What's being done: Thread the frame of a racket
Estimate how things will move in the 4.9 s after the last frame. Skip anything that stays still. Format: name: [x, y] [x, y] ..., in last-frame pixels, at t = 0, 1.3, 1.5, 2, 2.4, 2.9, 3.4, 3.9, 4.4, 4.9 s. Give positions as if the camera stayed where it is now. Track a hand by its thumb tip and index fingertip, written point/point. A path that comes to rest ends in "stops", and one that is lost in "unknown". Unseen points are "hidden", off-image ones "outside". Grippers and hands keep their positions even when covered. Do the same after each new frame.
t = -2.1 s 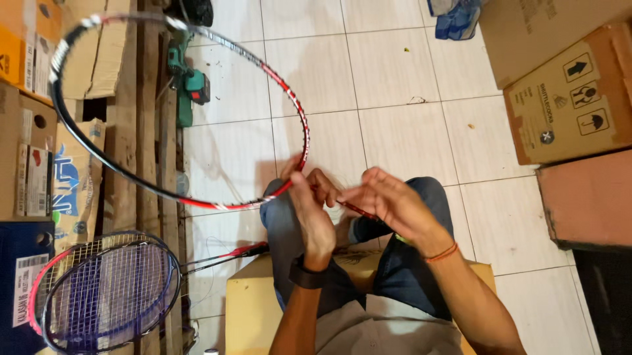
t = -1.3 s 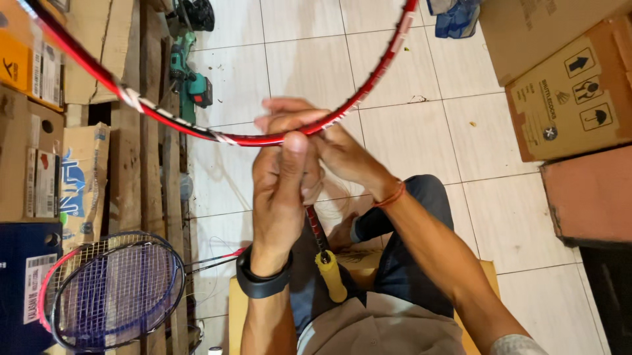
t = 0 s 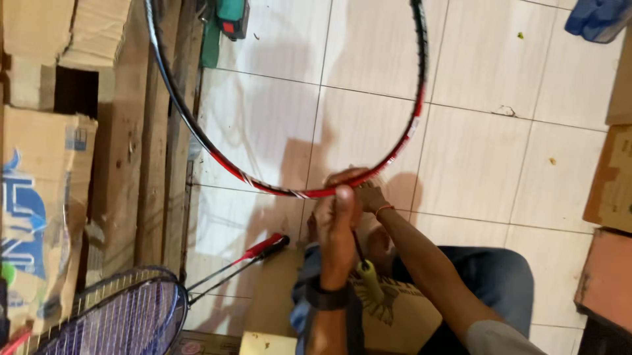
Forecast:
red and black unstrung badminton racket: [338, 190] [371, 144] [325, 220] [322, 288] [320, 290] [309, 295] [302, 298] [302, 299] stops
thin pale racket string: hidden [342, 247] [340, 267] [326, 237] [324, 224] [306, 225] [292, 227] [292, 228] [289, 234] [291, 235]
left hand: [341, 184]/[369, 187] [384, 147]/[413, 131] [331, 231]/[359, 211] [332, 292]/[353, 278] [326, 291]/[347, 279] [316, 296]/[337, 283] [308, 301]/[331, 286] stops
right hand: [352, 201]/[349, 184] [449, 145]/[421, 148] [421, 140]/[425, 127] [427, 17]/[427, 10] outside [355, 23]/[356, 15] [332, 17]/[339, 9] [331, 21]/[337, 13] [326, 25]/[333, 17] [325, 29]/[334, 21]

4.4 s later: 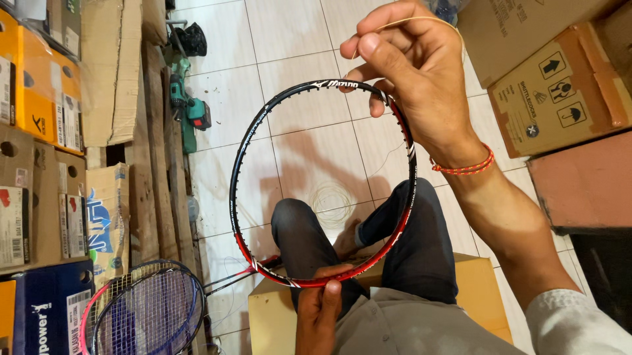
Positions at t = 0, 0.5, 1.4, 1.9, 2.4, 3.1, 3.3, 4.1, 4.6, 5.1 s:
red and black unstrung badminton racket: [329, 281] [329, 282] [327, 285] [327, 286] [327, 288] [326, 292] [325, 304] [313, 291] [300, 282] [305, 276]
thin pale racket string: [332, 204] [333, 205] [329, 210] [328, 210] [326, 208] [325, 210] stops
left hand: [335, 281]/[354, 270] [335, 282]/[354, 271] [334, 285]/[353, 273] [333, 285]/[352, 274] [333, 287]/[350, 276] [333, 292]/[351, 281] [331, 304]/[350, 291] [320, 292]/[341, 280] [266, 205]/[223, 181] [257, 128]/[259, 105]
right hand: [362, 39]/[365, 33] [361, 42]/[365, 36] [355, 47]/[359, 38] [354, 50]/[358, 41] [357, 52]/[356, 41] [356, 64]/[359, 56] [365, 91]/[376, 77] [355, 136]/[330, 100] [341, 121]/[323, 98] [348, 113]/[336, 100]

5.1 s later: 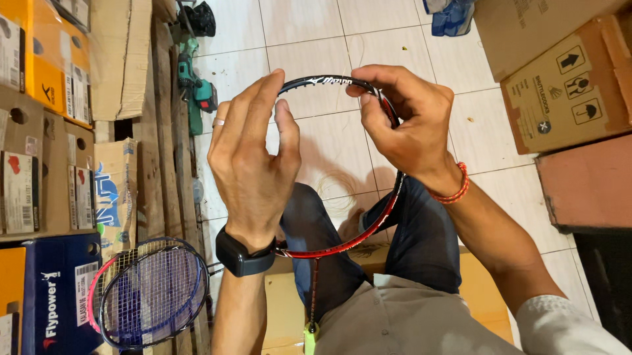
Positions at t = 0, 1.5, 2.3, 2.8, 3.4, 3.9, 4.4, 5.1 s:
red and black unstrung badminton racket: [317, 255] [322, 267] [325, 268] [320, 272] [325, 273] stops
thin pale racket string: [338, 195] [345, 198] [347, 197] [343, 200] [347, 199] stops
left hand: [276, 101]/[279, 75] [282, 112]/[276, 100] [284, 115]/[280, 109] [280, 120]/[275, 112] [284, 120]/[285, 112] [286, 120]/[283, 112] [283, 121]/[284, 113] [298, 119]/[285, 120]
right hand: [369, 91]/[357, 76] [377, 103]/[378, 92] [374, 106]/[398, 89] [375, 106]/[389, 106] [380, 108]/[395, 106] [381, 107]/[396, 107] [381, 109]/[402, 94] [375, 112]/[393, 104]

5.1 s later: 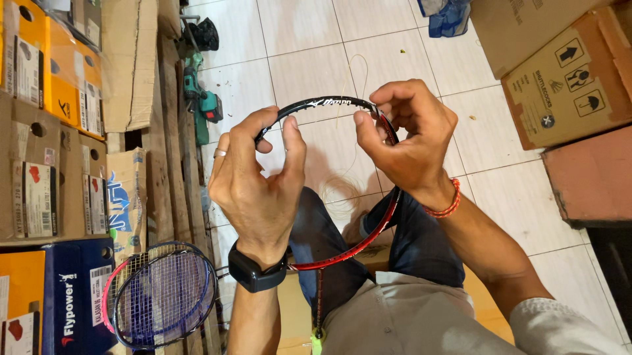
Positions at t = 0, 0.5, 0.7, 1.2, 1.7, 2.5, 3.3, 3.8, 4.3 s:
red and black unstrung badminton racket: [320, 265] [319, 269] [321, 270] [321, 273] [322, 275] [326, 280] stops
left hand: [287, 119]/[273, 120] [290, 117]/[273, 123] [293, 119]/[274, 126] [310, 117]/[275, 126] [324, 117]/[277, 132] [331, 124]/[283, 140] stops
right hand: [361, 110]/[377, 102] [355, 108]/[376, 107] [356, 106]/[378, 109] [352, 108]/[383, 115] [350, 109]/[371, 114] [357, 113]/[382, 121] [366, 123]/[351, 108] [362, 84]/[360, 73] [347, 106]/[345, 106]

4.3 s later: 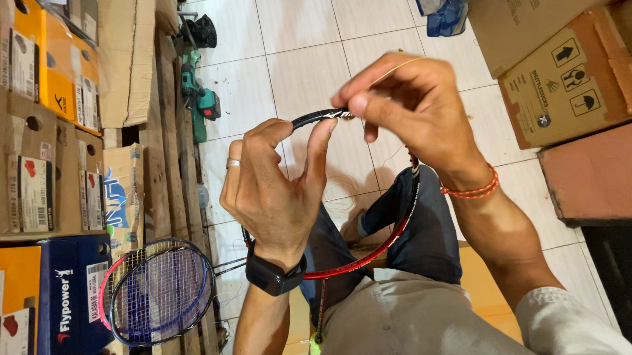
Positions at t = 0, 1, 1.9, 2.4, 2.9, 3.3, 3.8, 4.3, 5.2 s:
red and black unstrung badminton racket: [324, 275] [331, 188] [372, 226] [371, 230] [369, 231] [352, 209] [344, 196] [339, 190] [338, 193]
thin pale racket string: [342, 192] [335, 175] [362, 182] [360, 183] [357, 184] [345, 186] [342, 185] [339, 182] [336, 182]
left hand: [331, 122]/[284, 132] [332, 189]/[350, 201] [386, 235]/[386, 255] [383, 238]/[384, 255] [382, 238]/[384, 254] [366, 212]/[366, 232] [356, 239]/[359, 239] [324, 189]/[353, 195] [322, 194]/[351, 196]
right hand: [349, 99]/[346, 99] [381, 131]/[375, 129] [391, 206]/[387, 203] [389, 210]/[387, 206] [389, 210]/[384, 207] [367, 198]/[356, 200] [360, 205]/[353, 211] [358, 211]/[357, 210] [355, 218]/[353, 217]

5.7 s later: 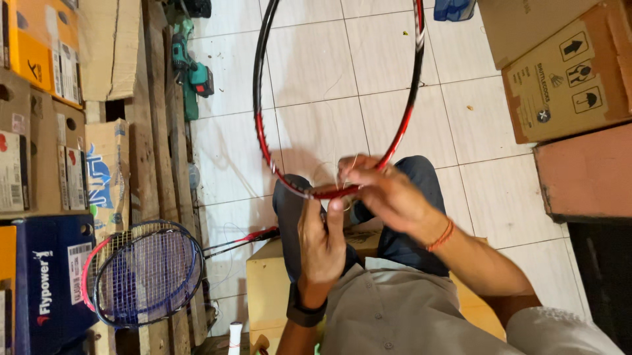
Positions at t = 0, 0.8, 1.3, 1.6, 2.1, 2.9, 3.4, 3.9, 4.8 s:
red and black unstrung badminton racket: [328, 195] [332, 263] [332, 264] [331, 263] [332, 264] [321, 259] [330, 264] [330, 263] [313, 178]
thin pale racket string: [331, 176] [338, 180] [338, 179] [337, 178] [339, 178] [338, 179] [341, 180] [339, 179] [324, 192]
left hand: [332, 203]/[332, 177] [336, 268]/[351, 260] [335, 268]/[350, 259] [335, 270]/[349, 258] [336, 269]/[350, 259] [325, 265]/[340, 252] [333, 270]/[348, 258] [333, 270]/[347, 258] [313, 186]/[325, 206]
right hand: [351, 171]/[342, 171] [376, 100]/[375, 102] [379, 101]/[372, 109] [378, 95]/[369, 104] [380, 97]/[374, 108] [521, 31]/[497, 31] [405, 35]/[408, 10] [398, 43]/[399, 31] [387, 169]/[358, 188]

